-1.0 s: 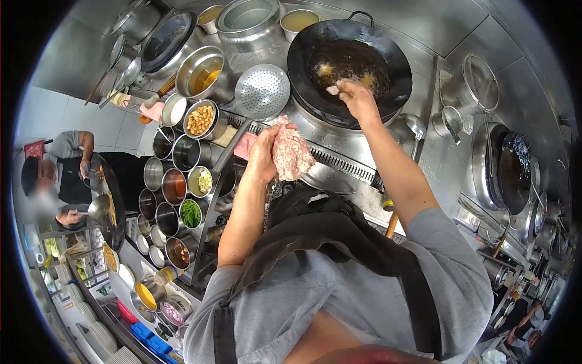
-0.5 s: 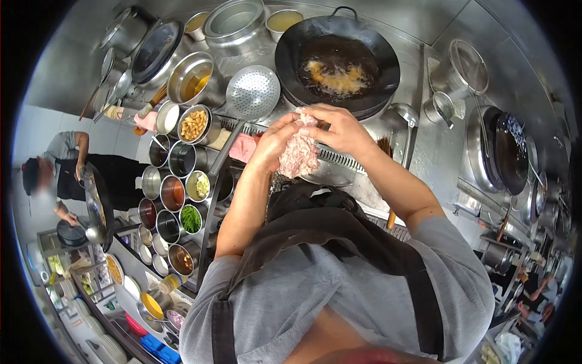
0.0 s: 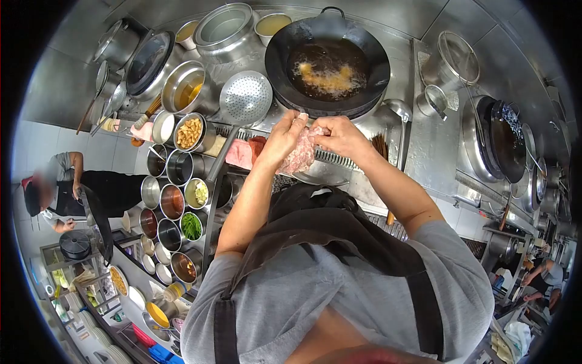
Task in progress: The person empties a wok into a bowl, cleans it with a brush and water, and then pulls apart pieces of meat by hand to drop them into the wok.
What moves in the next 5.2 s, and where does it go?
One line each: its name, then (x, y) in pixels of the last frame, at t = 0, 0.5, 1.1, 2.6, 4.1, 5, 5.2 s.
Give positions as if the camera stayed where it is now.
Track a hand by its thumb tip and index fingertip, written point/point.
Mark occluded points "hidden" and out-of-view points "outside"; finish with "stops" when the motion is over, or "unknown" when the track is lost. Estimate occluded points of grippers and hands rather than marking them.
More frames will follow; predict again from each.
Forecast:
large clump of raw meat: (301, 150) (291, 143) (290, 143) (322, 121) (305, 120) (302, 121) (306, 126)
small piece of meat: hidden (338, 116) (378, 101) (348, 54) stops
small piece of meat: hidden hidden hidden hidden (351, 128) (359, 128) (363, 132)
left hand: (304, 114)/(305, 116) (282, 108)/(291, 116) (280, 110)/(290, 117) (274, 112)/(288, 102) (303, 113)/(298, 99) (297, 111)/(293, 100) (303, 116)/(300, 104)
right hand: (312, 143)/(314, 132) (343, 114)/(339, 113) (370, 102)/(376, 117) (327, 143)/(328, 112) (348, 131)/(349, 133) (362, 122)/(355, 127) (365, 118)/(361, 126)

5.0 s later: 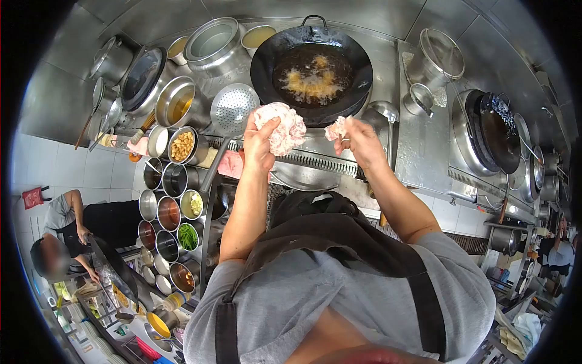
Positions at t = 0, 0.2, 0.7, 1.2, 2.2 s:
large clump of raw meat: (282, 127) (286, 132) (291, 134) (286, 136) (271, 147)
small piece of meat: (336, 129) (343, 134) (344, 134) (352, 129) (352, 75)
left hand: (277, 118)/(273, 108) (282, 123)/(280, 112) (288, 126)/(284, 115) (282, 127)/(279, 116) (268, 138)/(263, 127)
right hand: (339, 123)/(333, 129) (344, 119)/(340, 128) (347, 126)/(342, 125) (352, 120)/(354, 126) (357, 83)/(353, 72)

